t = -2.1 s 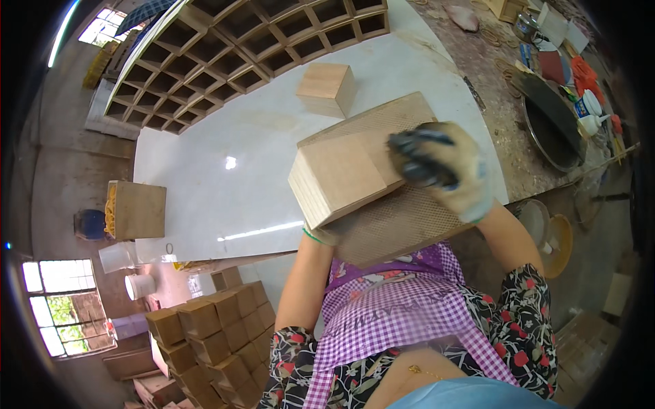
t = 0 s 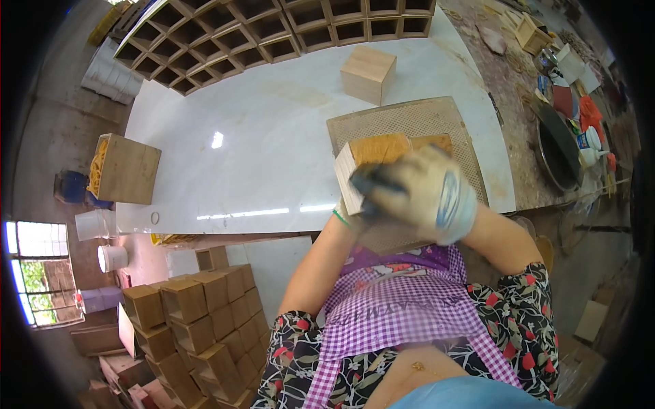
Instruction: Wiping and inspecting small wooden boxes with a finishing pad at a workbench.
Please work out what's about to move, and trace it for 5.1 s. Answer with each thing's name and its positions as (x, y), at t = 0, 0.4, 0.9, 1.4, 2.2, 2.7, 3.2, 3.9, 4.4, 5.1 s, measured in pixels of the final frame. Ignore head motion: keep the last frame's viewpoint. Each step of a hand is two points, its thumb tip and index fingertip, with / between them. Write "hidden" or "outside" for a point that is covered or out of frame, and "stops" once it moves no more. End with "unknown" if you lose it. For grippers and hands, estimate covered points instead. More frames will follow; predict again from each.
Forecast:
small wooden box: (370, 169) (377, 192) (405, 196) (408, 194) (404, 204) (400, 213) (412, 196) (398, 201) (419, 166) (410, 147)
small wooden box: (430, 149) (422, 171) (397, 148) (402, 148) (397, 142) (401, 149) (406, 145) (395, 143) (400, 159) (408, 181)
dark finishing pad: (368, 204) (401, 105) (399, 121) (385, 112) (412, 159) (385, 187) hidden hidden (468, 179) (421, 98)
left hand: (381, 175)/(393, 148) (364, 171)/(377, 159) (394, 185)/(392, 163) (392, 184)/(396, 166) (377, 174)/(394, 161) (381, 182)/(386, 163) (369, 165)/(391, 157) (360, 163)/(382, 156) (386, 150)/(402, 145) (384, 139)/(395, 135)
right hand: (385, 205)/(365, 181) (409, 104)/(406, 77) (405, 129)/(405, 113) (392, 124)/(387, 112) (417, 172)/(416, 154) (401, 213)/(395, 198) (402, 245)/(387, 227) (423, 273)/(418, 254) (481, 198)/(482, 163) (435, 108)/(433, 97)

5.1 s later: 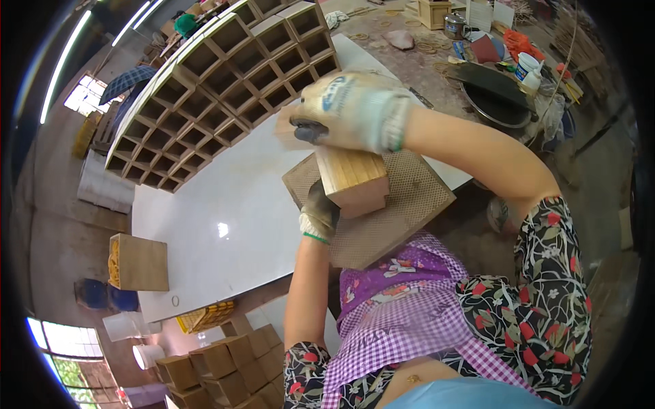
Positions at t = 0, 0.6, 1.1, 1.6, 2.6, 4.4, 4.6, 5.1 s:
small wooden box: (351, 172) (349, 162) (343, 170) (358, 229) (365, 231) (336, 187) (342, 183) (343, 179)
small wooden box: (362, 200) (359, 197) (357, 200) (349, 172) (361, 181) hidden (356, 218) (356, 218)
dark finishing pad: (306, 132) (321, 154) (334, 172) (339, 200) (354, 228) (318, 208) (320, 164) (325, 154)
left hand: (325, 176)/(335, 168) (323, 179)/(332, 172) (333, 198)/(333, 184) (352, 217)/(351, 195) (323, 202)/(348, 193) (312, 187)/(329, 178) (322, 181)/(330, 174) (324, 181)/(335, 175)
right hand: (319, 133)/(317, 126) (366, 289)/(346, 284) (351, 172)/(327, 163) (354, 206)/(334, 191) (371, 237)/(353, 224) (348, 221)/(317, 200) (330, 165)/(317, 147) (337, 282)/(323, 274)

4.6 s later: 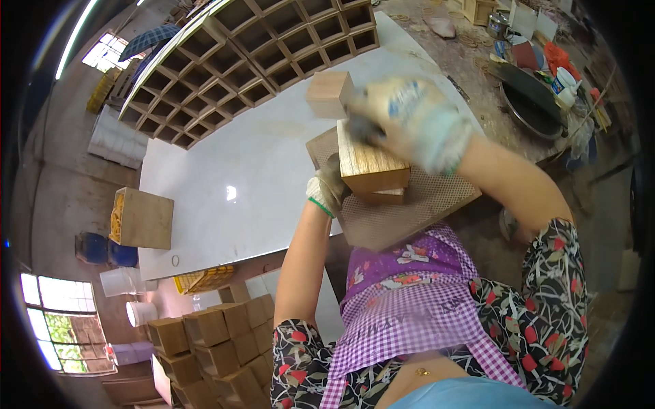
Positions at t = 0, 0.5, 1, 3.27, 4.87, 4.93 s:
small wooden box: (372, 156) (372, 153) (374, 155) (384, 201) (393, 211) (392, 212)
small wooden box: (381, 194) (381, 194) (382, 195) (377, 159) stops
dark finishing pad: (361, 130) (368, 120) (375, 111) hidden (379, 157) (388, 185)
left hand: (353, 150)/(362, 145) (354, 151)/(364, 148) (348, 150)/(359, 146) (347, 175)/(370, 168) (371, 196)/(365, 175) (361, 196)/(368, 176)
right hand: (372, 133)/(361, 111) (360, 258)/(346, 247) (385, 109)/(375, 87) (381, 229)/(367, 219) (392, 161)/(379, 139) (406, 195)/(387, 172)

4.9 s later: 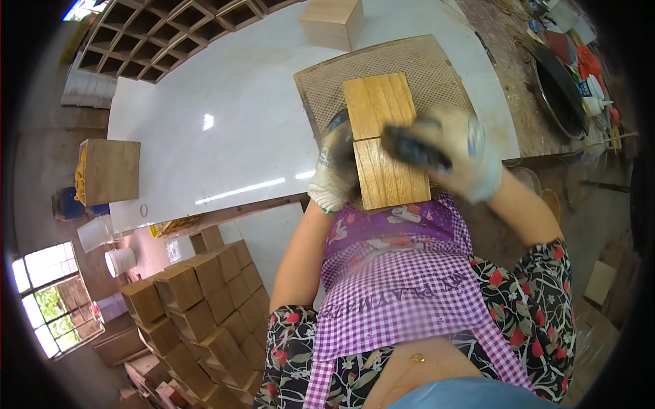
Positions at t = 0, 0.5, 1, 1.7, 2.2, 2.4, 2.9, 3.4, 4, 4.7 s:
small wooden box: (392, 172) (386, 172) (373, 155) (397, 150) (390, 146) (383, 148) (401, 95) (402, 106) (386, 85) (380, 88)
small wooden box: (379, 105) (376, 111) (367, 95) (396, 80) (392, 85) (379, 80) (347, 125) (352, 123) (382, 145) (385, 153)
dark finishing pad: (399, 146) (382, 73) (395, 93) (412, 122) (414, 68) (415, 170) (440, 60) (431, 140) (413, 54) (367, 113)
left hand: (357, 148)/(368, 124) (381, 156)/(371, 121) (349, 126)/(351, 114) (390, 115)/(389, 101) (385, 115)/(386, 101) (380, 111)/(374, 102) (337, 96)/(369, 76) (361, 113)/(377, 98) (375, 124)/(389, 76) (373, 137)/(361, 47)
right hand: (419, 161)/(402, 130) (391, 83)/(387, 56) (434, 226)/(422, 192) (417, 139)/(420, 124) (416, 77)/(418, 62) (424, 173)/(425, 155) (453, 58)/(452, 41) (439, 156)/(439, 142) (421, 57)/(423, 42) (392, 115)/(379, 94)

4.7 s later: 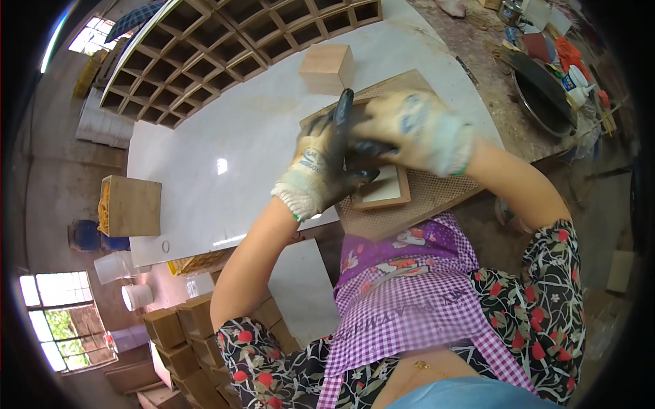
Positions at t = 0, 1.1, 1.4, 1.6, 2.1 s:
small wooden box: (379, 184) (382, 177) (388, 174) (385, 169) (390, 165)
dark finishing pad: (360, 151) (419, 203) (411, 168) (383, 201) (434, 168)
left hand: (369, 171)/(349, 95) (359, 157)/(371, 122) (363, 153)/(380, 126) (365, 151)/(374, 123) (365, 145)/(379, 125)
right hand: (381, 150)/(368, 134) (430, 214)/(421, 196) (423, 179)/(419, 161) (410, 209)/(400, 196) (446, 172)/(437, 152)

